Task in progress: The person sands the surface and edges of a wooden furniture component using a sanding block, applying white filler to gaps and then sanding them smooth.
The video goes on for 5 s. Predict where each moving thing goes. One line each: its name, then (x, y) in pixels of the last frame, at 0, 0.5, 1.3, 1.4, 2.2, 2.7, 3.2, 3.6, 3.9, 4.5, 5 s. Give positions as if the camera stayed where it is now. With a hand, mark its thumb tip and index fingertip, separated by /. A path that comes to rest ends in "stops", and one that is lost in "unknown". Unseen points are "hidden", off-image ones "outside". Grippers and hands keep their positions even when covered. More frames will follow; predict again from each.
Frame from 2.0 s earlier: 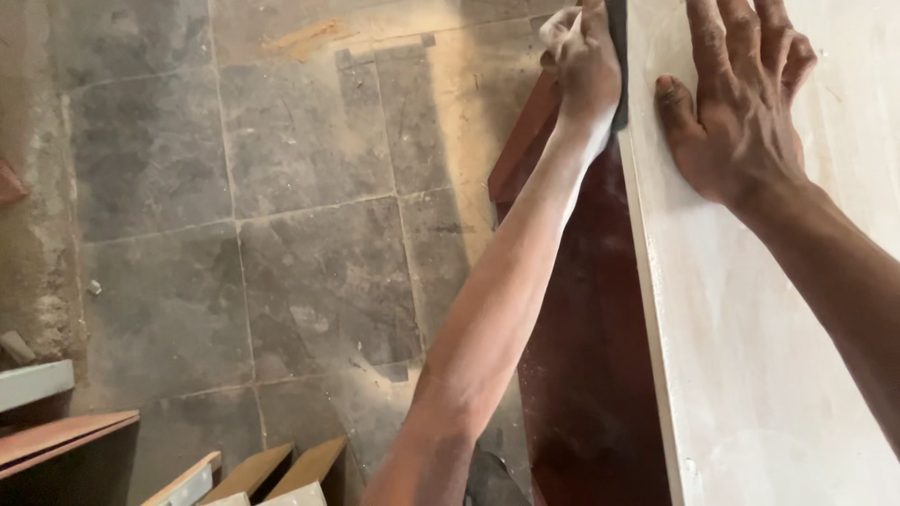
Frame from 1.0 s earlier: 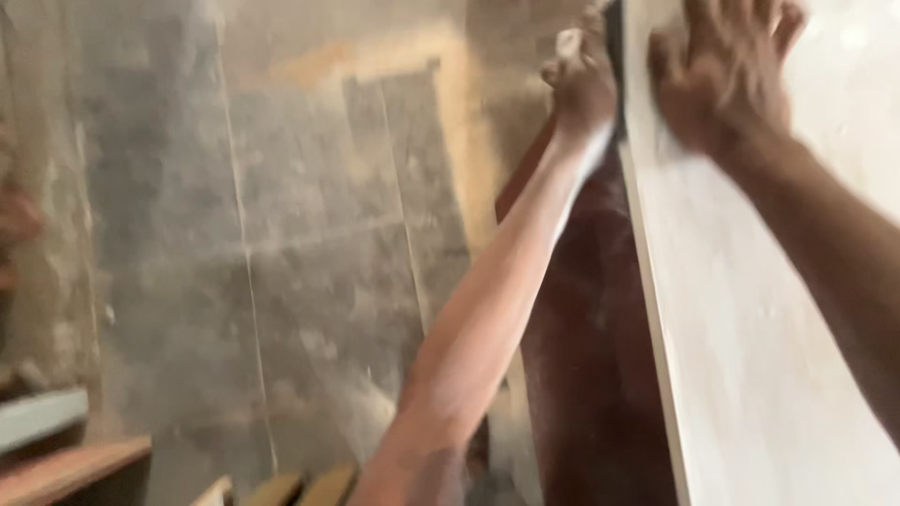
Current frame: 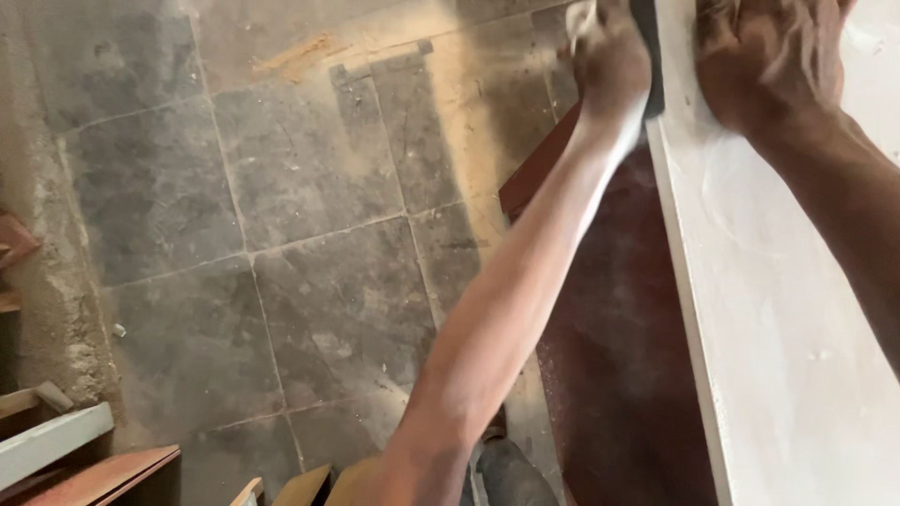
folded dark gray sandpaper: (651, 53) (664, 113) (661, 117) (650, 112) outside outside outside outside outside outside outside
left hand: (598, 6)/(608, 3) (632, 63)/(635, 62) (617, 57)/(625, 85) (604, 42)/(622, 62) outside outside outside outside outside outside outside
right hand: (708, 2)/outside outside (726, 25)/outside (726, 9)/outside outside outside outside outside outside outside outside

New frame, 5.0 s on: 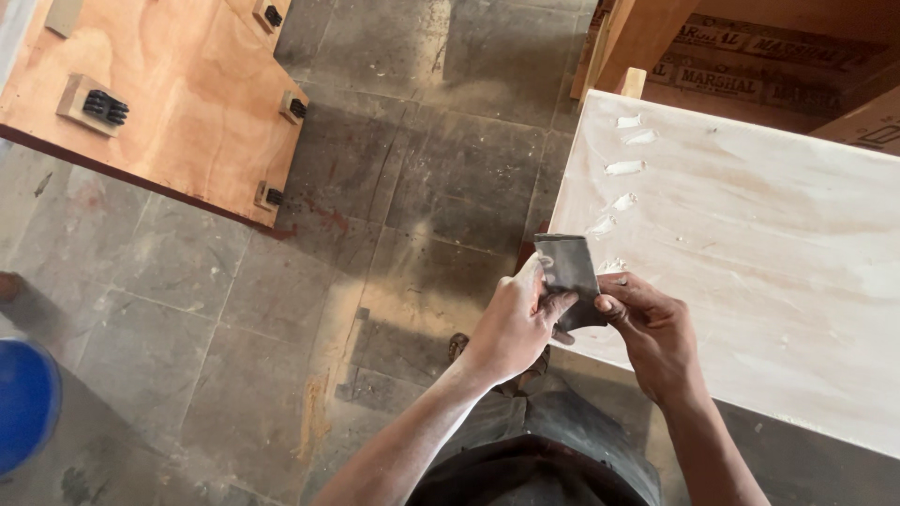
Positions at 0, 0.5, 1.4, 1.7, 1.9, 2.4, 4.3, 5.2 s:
folded dark gray sandpaper: (571, 281) (595, 286) (600, 276) (595, 270) (592, 266) (576, 264) (711, 245) (764, 245)
left hand: (575, 292)/(571, 265) (585, 273)/(574, 277) (510, 234)/(511, 225) (479, 243)/(502, 245) (495, 263)/(459, 213) (416, 243)/(476, 199) (466, 161)/(439, 134) (552, 187)/(540, 161)
right hand: (597, 303)/(584, 288) (626, 301)/(610, 304) (627, 291)/(620, 300) (619, 287)/(618, 307) (635, 290)/(630, 303) (614, 292)/(605, 299) (720, 287)/(713, 305) (769, 286)/(758, 308)

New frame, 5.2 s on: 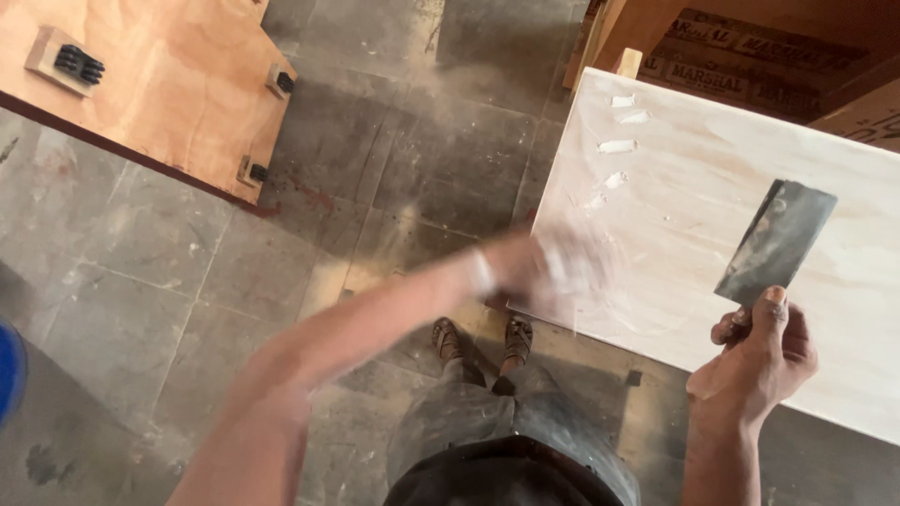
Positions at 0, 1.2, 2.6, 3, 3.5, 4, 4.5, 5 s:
folded dark gray sandpaper: (776, 245) (703, 205) (736, 202) (738, 205) (737, 218) (668, 226) (589, 290) (591, 273)
left hand: (558, 166)/(548, 137) (579, 202)/(585, 171) (572, 295)/(607, 247) (568, 264)/(589, 233) (551, 250)/(573, 218) (490, 219)/(515, 182) (582, 281)/(582, 267) (600, 299)/(578, 232)
right hand: (776, 288)/(762, 309) (702, 236)/(691, 259) (728, 237)/(704, 260) (730, 239)/(706, 261) (730, 251)/(707, 271) (681, 264)/(668, 278) (631, 325)/(612, 348) (604, 325)/(596, 331)

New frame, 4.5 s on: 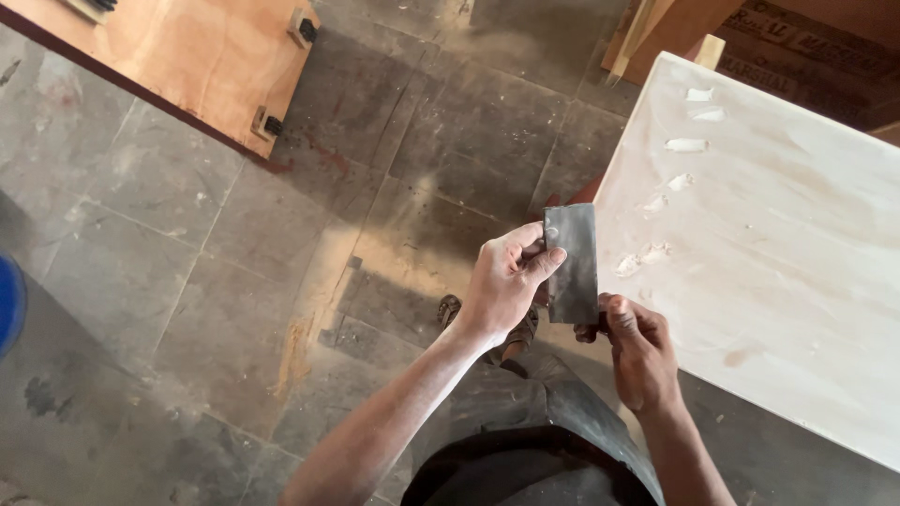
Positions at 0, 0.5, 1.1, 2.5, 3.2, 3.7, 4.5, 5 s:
folded dark gray sandpaper: (571, 263) (575, 246) (529, 254) (507, 322) (516, 327) (506, 308) (502, 302) (517, 284)
left hand: (564, 251)/(567, 238) (578, 270)/(567, 200) (521, 247)/(527, 230) (516, 287)/(529, 301) (523, 283)/(515, 299) (508, 334)/(515, 282) (494, 310)/(512, 267) (503, 307)/(521, 262)
right hand: (608, 304)/(586, 325) (582, 301)/(574, 307) (654, 159)/(661, 132) (595, 183)/(619, 154) (607, 167)/(629, 127) (612, 180)/(633, 132) (623, 183)/(642, 143) (628, 185)/(642, 149)

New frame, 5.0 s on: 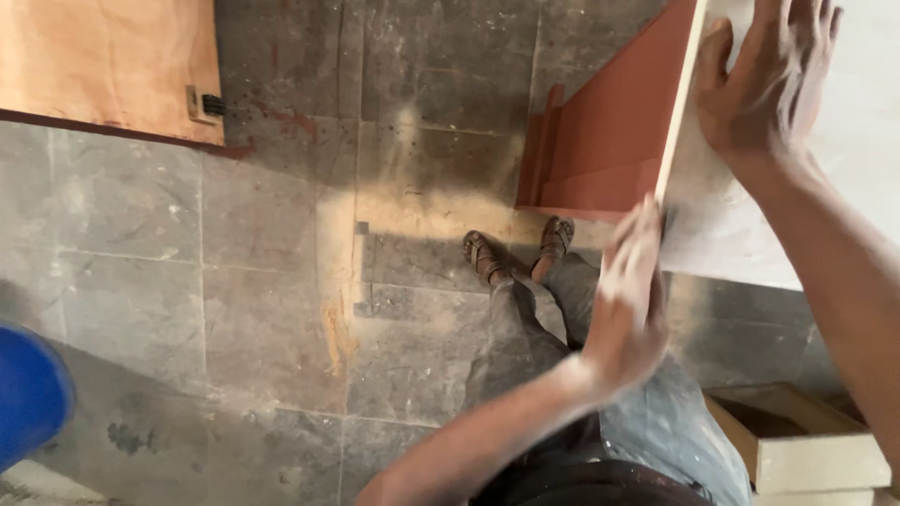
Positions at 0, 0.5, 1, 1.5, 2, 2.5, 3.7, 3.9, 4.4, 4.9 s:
folded dark gray sandpaper: (660, 246) (666, 279) (666, 241) (662, 277) (630, 352) (655, 335) (691, 144) (672, 258) (699, 251) (714, 208)
left hand: (653, 277)/(654, 219) (657, 301)/(659, 244) (658, 283)/(658, 223) (652, 314)/(656, 248) (606, 356)/(630, 321) (627, 371)/(656, 300) (682, 233)/(697, 138) (668, 311)/(686, 224) (687, 312)/(722, 223) (697, 270)/(737, 172)
right hand: (745, 40)/outside (739, 52)/outside (746, 39)/outside (745, 42)/outside (741, 43)/outside (739, 47)/outside (774, 54)/outside (773, 55)/outside outside outside

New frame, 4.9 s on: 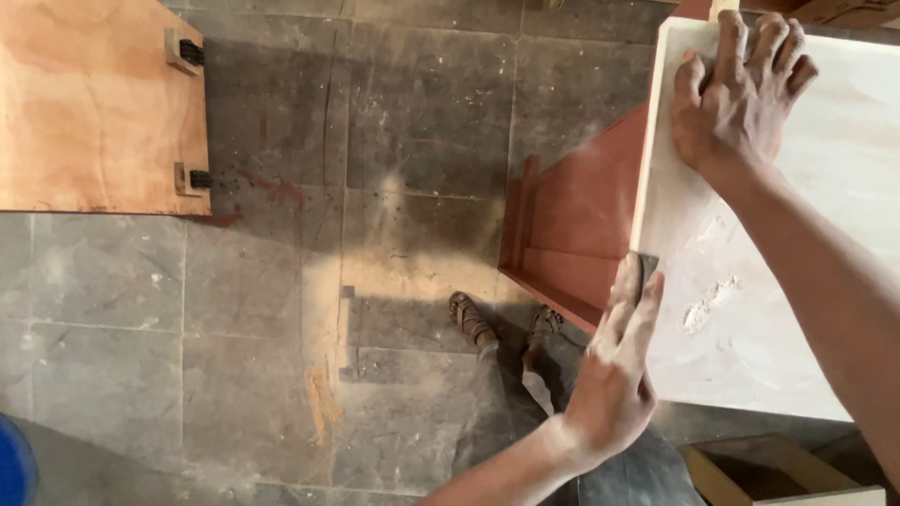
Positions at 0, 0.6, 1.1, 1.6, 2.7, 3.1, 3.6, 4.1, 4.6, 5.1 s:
folded dark gray sandpaper: (643, 281) (656, 178) (646, 125) (645, 209) (669, 118) (648, 293) (648, 310) (641, 304) (663, 230) hidden
left hand: (629, 335)/(659, 253) (645, 234)/(661, 145) (648, 170)/(677, 78) (623, 252)/(654, 173) (657, 184)/(666, 101) (631, 327)/(666, 250) (637, 366)/(670, 287) (632, 356)/(666, 277) (659, 294)/(688, 198) (631, 56)/outside
right hand: (701, 75)/(736, 24) (696, 65)/(720, 27) (686, 80)/(703, 34) (706, 84)/(720, 43) (712, 96)/(733, 44) (727, 78)/(770, 16) (725, 79)/(764, 24) (723, 78)/(756, 30) (727, 69)/(756, 18) (730, 59)/(750, 16)

